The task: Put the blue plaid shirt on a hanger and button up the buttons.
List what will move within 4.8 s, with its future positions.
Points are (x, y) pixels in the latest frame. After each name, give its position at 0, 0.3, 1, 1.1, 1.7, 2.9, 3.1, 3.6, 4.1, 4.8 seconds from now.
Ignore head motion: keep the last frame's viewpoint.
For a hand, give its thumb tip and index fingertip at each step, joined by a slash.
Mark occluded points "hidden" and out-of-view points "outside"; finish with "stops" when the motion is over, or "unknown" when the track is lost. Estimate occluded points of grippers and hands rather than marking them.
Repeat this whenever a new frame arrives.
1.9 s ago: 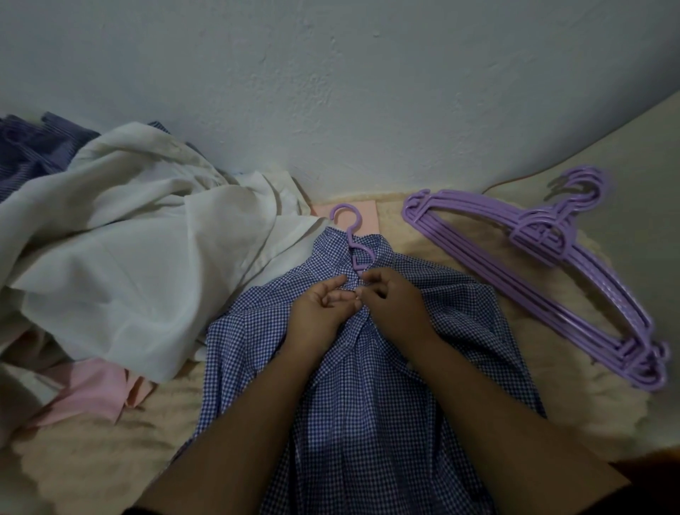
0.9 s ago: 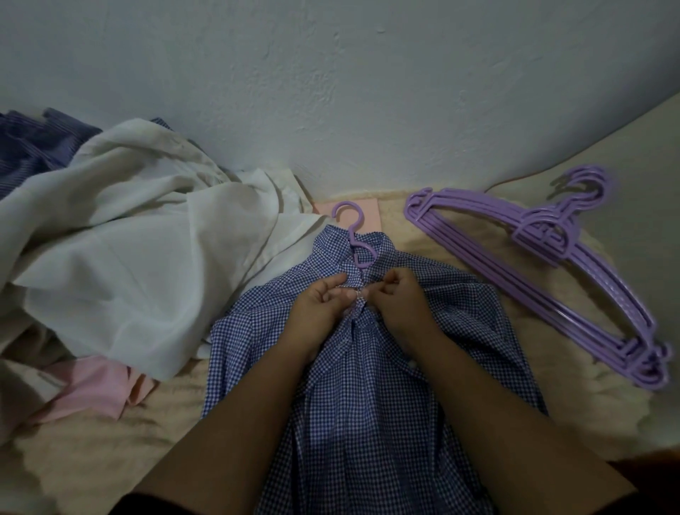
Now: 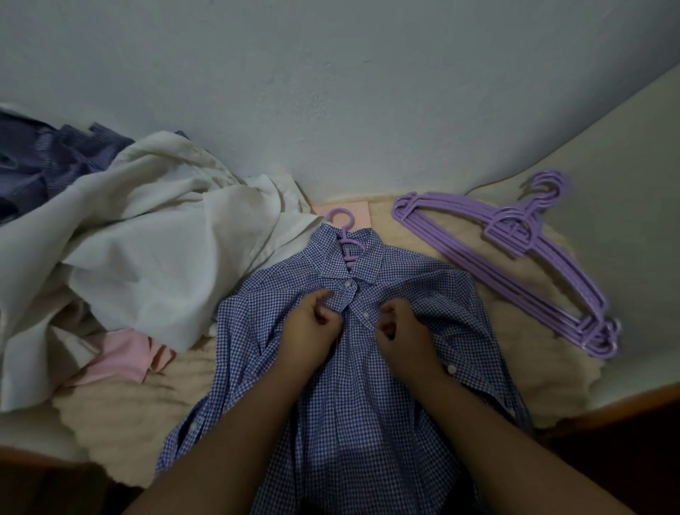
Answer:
left hand: (333, 310)/(327, 287) (342, 323)/(326, 301) (346, 328)/(339, 312) (347, 325)/(338, 308) (352, 333)/(340, 315) (350, 332)/(349, 307) (340, 325)/(348, 309) (338, 318)/(348, 309) (329, 311)/(349, 314) (351, 319)/(351, 304)
right hand: (377, 326)/(379, 311) (366, 324)/(372, 311) (357, 326)/(354, 332) (359, 324)/(356, 325) (358, 328)/(355, 327) (356, 324)/(353, 321) (354, 324)/(354, 324) (357, 323)/(355, 312) (356, 327)/(354, 335) (361, 312)/(366, 309)

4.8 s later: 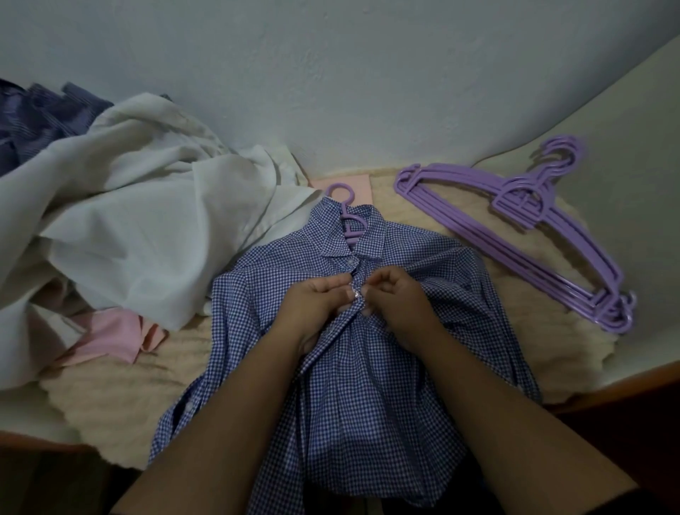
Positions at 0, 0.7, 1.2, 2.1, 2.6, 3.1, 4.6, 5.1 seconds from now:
blue plaid shirt: (356, 346) (356, 348) (362, 360) (365, 357) (365, 359) (364, 357) (358, 348) (356, 323)
left hand: (353, 296)/(353, 280) (355, 340)/(340, 301) (371, 360)/(351, 321) (369, 362)/(351, 337) (374, 358)/(340, 323) (373, 360)/(343, 324) (331, 267)/(352, 276) (313, 191)/(345, 201)
right hand: (363, 288)/(368, 285) (383, 327)/(383, 314) (384, 352)/(385, 340) (377, 360)/(391, 348) (381, 356)/(386, 344) (383, 354)/(374, 340) (383, 293)/(371, 284) (380, 225)/(373, 213)

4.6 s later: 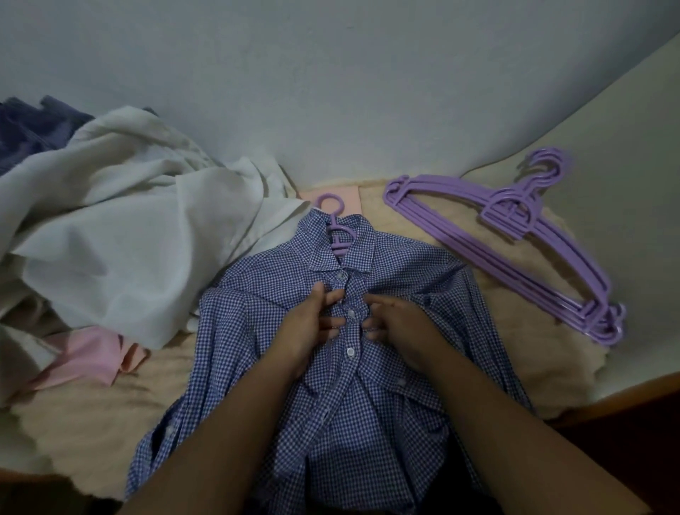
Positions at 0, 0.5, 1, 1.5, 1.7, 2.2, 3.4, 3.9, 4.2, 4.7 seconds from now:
blue plaid shirt: (346, 363) (344, 337) (345, 347) (341, 362) (343, 365) stops
left hand: (318, 280)/(341, 289) (299, 203)/(332, 213) (303, 255)/(330, 266) (302, 331)/(304, 352) (316, 322)/(336, 338) (335, 348)/(349, 353) (355, 368)/(348, 343) (358, 361)/(352, 338) (354, 360)/(347, 336) (357, 361)/(347, 335)
right hand: (372, 306)/(360, 297) (367, 237)/(360, 224) (371, 284)/(364, 273) (386, 357)/(372, 370) (383, 350)/(369, 357) (361, 368)/(353, 362) (355, 361)/(349, 358) (363, 365)/(358, 352) (360, 366)/(358, 351) (363, 364)/(354, 344)

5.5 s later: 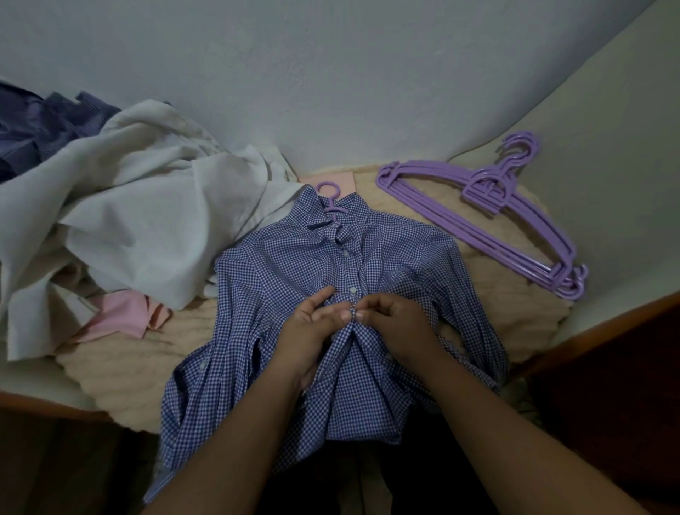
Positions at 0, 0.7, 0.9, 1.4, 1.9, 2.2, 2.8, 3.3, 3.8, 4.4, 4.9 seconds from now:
left hand: (348, 315)/(337, 288) (352, 316)/(337, 285) (350, 316)/(337, 287) (350, 313)/(340, 290) (352, 308)/(340, 285) (350, 302)/(339, 284) (356, 314)/(339, 281) (354, 323)/(338, 281) (352, 314)/(340, 288) (341, 250)/(346, 230) (330, 296)/(337, 286)
right hand: (358, 314)/(355, 311) (359, 313)/(355, 300) (357, 314)/(356, 304) (358, 318)/(359, 307) (358, 312)/(360, 304) (358, 309)/(363, 304) (360, 312)/(368, 307) (359, 307)/(374, 306) (358, 310)/(354, 295) (359, 243)/(355, 222) (366, 288)/(362, 263)

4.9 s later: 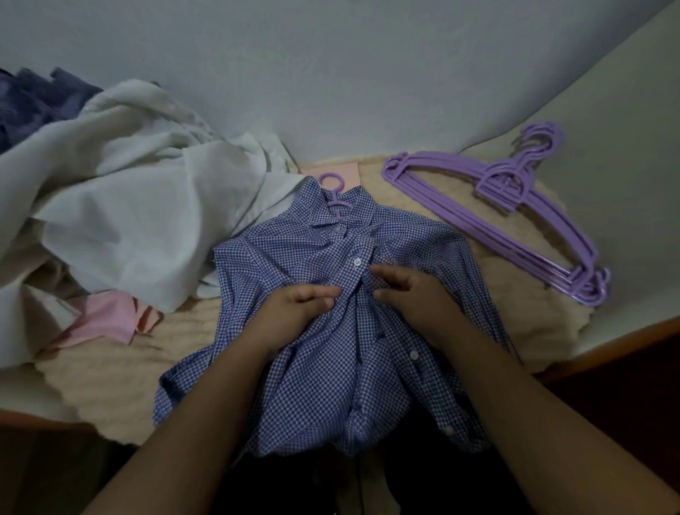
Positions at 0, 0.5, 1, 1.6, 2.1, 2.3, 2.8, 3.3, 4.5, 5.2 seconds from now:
blue plaid shirt: (350, 314) (349, 321) (349, 318) (352, 327) (354, 326) (353, 326) (352, 326) (351, 326) (351, 322) (353, 336)
left hand: (333, 300)/(342, 289) (321, 303)/(322, 305) (334, 289)/(337, 298) (364, 336)/(368, 312) (359, 330)/(366, 317) (360, 328)/(367, 313) (358, 333)/(364, 310) (354, 318)/(356, 278) (347, 326)/(337, 323) (365, 348)/(370, 326)
right hand: (373, 292)/(368, 264) (385, 306)/(386, 304) (372, 297)/(374, 308) (368, 328)/(362, 320) (369, 330)/(372, 321) (370, 328)/(371, 316) (363, 320)/(365, 315) (375, 280)/(375, 275) (363, 335)/(374, 326) (384, 342)/(373, 331)

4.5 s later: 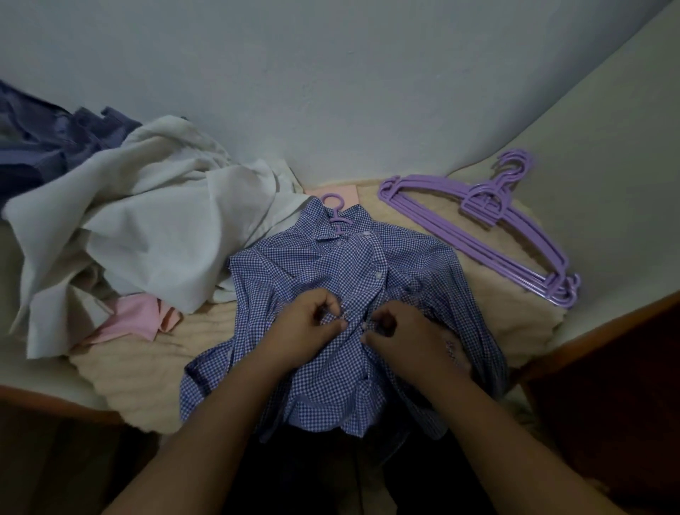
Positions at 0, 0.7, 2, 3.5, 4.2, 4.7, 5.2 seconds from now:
left hand: (347, 322)/(338, 318) (363, 335)/(367, 316) (371, 332)/(372, 314) (360, 326)/(370, 317) (340, 283)/(351, 275) (323, 302)/(342, 304) (356, 329)/(364, 303)
right hand: (362, 329)/(371, 321) (379, 332)/(370, 323) (372, 316)/(368, 301) (369, 318)/(371, 301) (372, 263)/(374, 247) (367, 320)/(373, 301) (375, 323)/(370, 316)

